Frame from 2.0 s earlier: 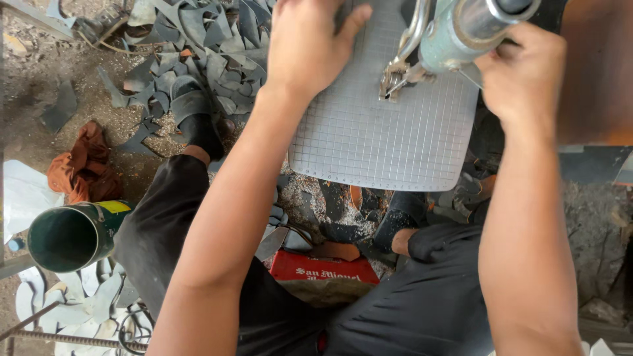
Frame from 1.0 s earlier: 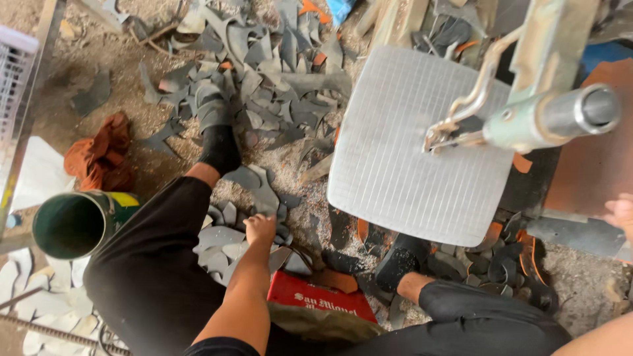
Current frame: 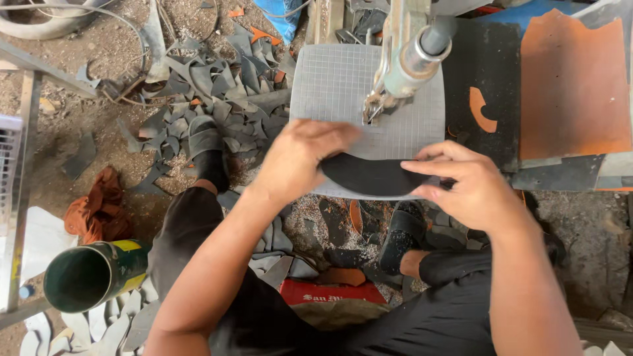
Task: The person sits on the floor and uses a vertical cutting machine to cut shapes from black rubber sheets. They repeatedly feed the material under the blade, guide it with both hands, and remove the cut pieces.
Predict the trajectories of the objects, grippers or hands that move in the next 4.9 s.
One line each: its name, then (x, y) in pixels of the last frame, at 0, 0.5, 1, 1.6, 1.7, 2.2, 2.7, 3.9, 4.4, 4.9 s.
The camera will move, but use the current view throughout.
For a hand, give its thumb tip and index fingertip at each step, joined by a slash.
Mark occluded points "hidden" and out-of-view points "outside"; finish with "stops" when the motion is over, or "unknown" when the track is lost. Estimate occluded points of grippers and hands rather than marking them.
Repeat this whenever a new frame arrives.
black curved rubber piece: (371, 176) (363, 154) (362, 141) (363, 139) (362, 140) (366, 135) (366, 133) (364, 136) (368, 124) (366, 121)
left hand: (337, 161)/(353, 139) (336, 177)/(333, 144) (338, 161)/(333, 131) (340, 157)/(335, 127) (341, 157)/(334, 127) (346, 155)/(338, 132) (355, 157)/(343, 136) (355, 204)/(336, 160) (379, 197)/(354, 161) (418, 193)/(370, 157)
right hand: (420, 197)/(405, 165) (408, 171)/(396, 152) (403, 159)/(395, 143) (406, 153)/(398, 136) (407, 151)/(398, 135) (412, 136)/(404, 126) (409, 120)/(410, 111) (381, 155)/(390, 131) (386, 137)/(386, 115) (389, 124)/(383, 113)

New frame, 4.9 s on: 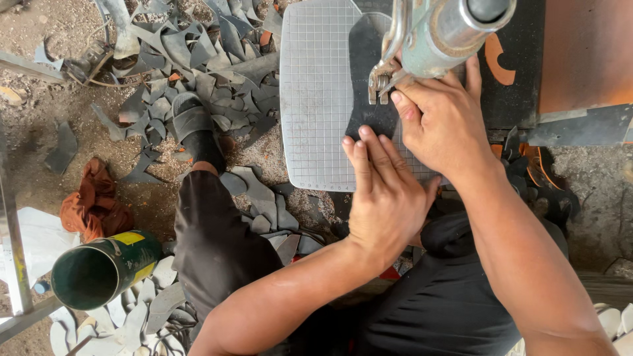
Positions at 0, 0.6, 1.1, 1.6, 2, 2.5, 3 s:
black curved rubber piece: (372, 94) (372, 91) (373, 94) (371, 89) (371, 82) (365, 73) (360, 69)
left hand: (434, 174)/(378, 138) (446, 154)/(394, 127) (357, 143)/(351, 101) (365, 144)/(356, 101) (367, 138)/(357, 95) (366, 132)/(358, 90) (366, 126)/(358, 87)
right hand: (398, 96)/(391, 82) (396, 77)/(389, 69) (364, 150)/(389, 119) (377, 143)/(393, 109) (383, 136)/(395, 100) (389, 127)/(396, 89) (401, 110)/(398, 81)

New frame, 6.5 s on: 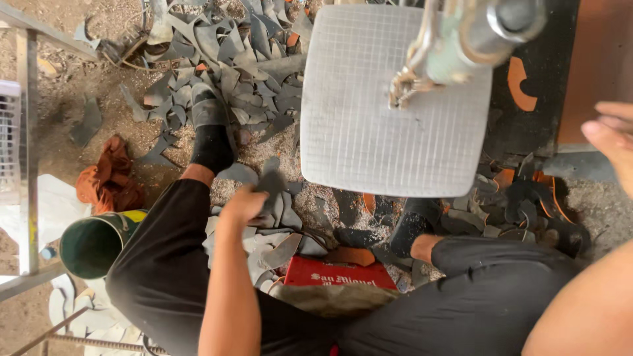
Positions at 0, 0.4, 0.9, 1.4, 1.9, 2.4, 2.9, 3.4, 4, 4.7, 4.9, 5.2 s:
dark grey curved rubber piece: (269, 186) (382, 169) (404, 135) (412, 121) (407, 121) (407, 116) (402, 106) (402, 105) (404, 116) (404, 110) (402, 109) (398, 108)
left hand: (272, 186)/(265, 182) (334, 188)/(344, 179) (367, 164)/(362, 140) (375, 148)/(366, 126) (367, 136)/(365, 113) (359, 118)/(364, 91) (362, 91)/(362, 49) (365, 83)/(351, 42) (434, 174)/(374, 118) (420, 177)/(369, 89) (412, 176)/(371, 84) (397, 182)/(376, 73)
right hand: (583, 126)/(600, 104) (476, 191)/(478, 150) (446, 154)/(438, 128) (452, 135)/(446, 109) (443, 137)/(445, 111) (413, 144)/(438, 115) (396, 147)/(429, 133) (393, 148)/(421, 126) (430, 167)/(430, 136) (401, 165)/(409, 141) (394, 168)/(403, 139) (382, 161)/(396, 136)

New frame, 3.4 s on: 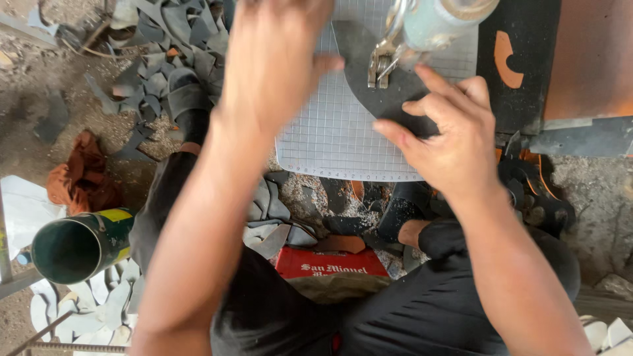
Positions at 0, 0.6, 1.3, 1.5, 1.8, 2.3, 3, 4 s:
left hand: (344, 61)/(326, 15) (420, 157)/(356, 99) (406, 161)/(348, 68) (398, 160)/(351, 62) (382, 167)/(355, 50) (361, 173)/(363, 37) (378, 124)/(349, 87) (359, 101)/(355, 54)
right hand: (377, 130)/(405, 106) (416, 149)/(415, 117) (387, 149)/(393, 123) (380, 152)/(387, 121) (366, 146)/(380, 118) (353, 137)/(373, 108) (392, 122)/(403, 84) (394, 114)/(403, 84)

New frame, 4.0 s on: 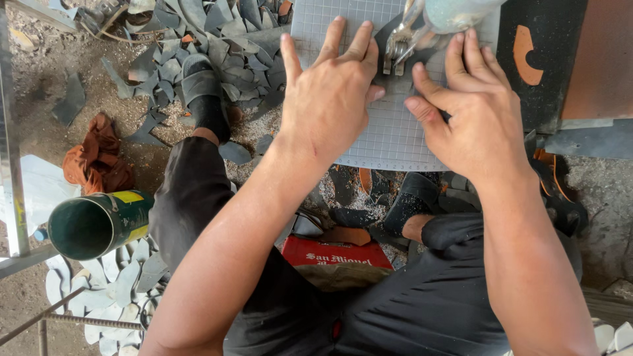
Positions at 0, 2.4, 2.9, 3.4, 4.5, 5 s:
wide dark grey rubber piece: hidden hidden hidden (352, 242) (376, 97) (377, 89)
left hand: (372, 90)/(370, 43) (259, 165)/(249, 165) (297, 193)/(275, 170) (341, 251)/(356, 248) (358, 139)/(348, 93) (357, 120)/(351, 77)

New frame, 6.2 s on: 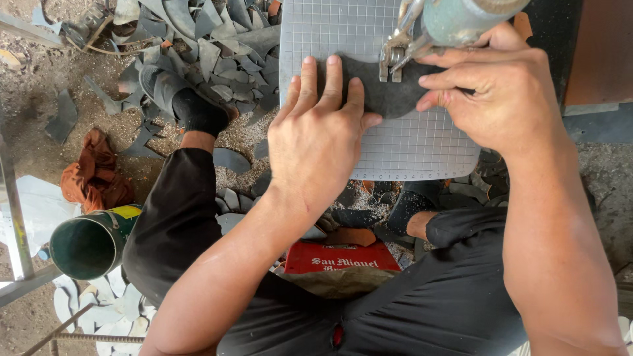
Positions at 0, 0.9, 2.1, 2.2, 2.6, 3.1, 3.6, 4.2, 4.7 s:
wide dark grey rubber piece: (386, 89) (391, 80) (385, 72) (383, 69) (380, 64) (381, 68) (383, 63) (377, 58) (380, 54)
left hand: (376, 118)/(351, 82) (392, 131)/(361, 81) (420, 139)/(375, 103) (421, 144)/(380, 106) (440, 135)/(387, 97) (336, 169)/(334, 105) (365, 132)/(358, 77) (368, 126)/(366, 66) (368, 116)/(371, 55)
right hand: (433, 89)/(425, 70) (428, 71)/(435, 46) (419, 78)/(417, 63) (419, 74)/(418, 61) (409, 60)/(411, 57) (368, 141)/(384, 104) (382, 131)/(388, 109) (395, 122)/(398, 94) (403, 110)/(413, 90)

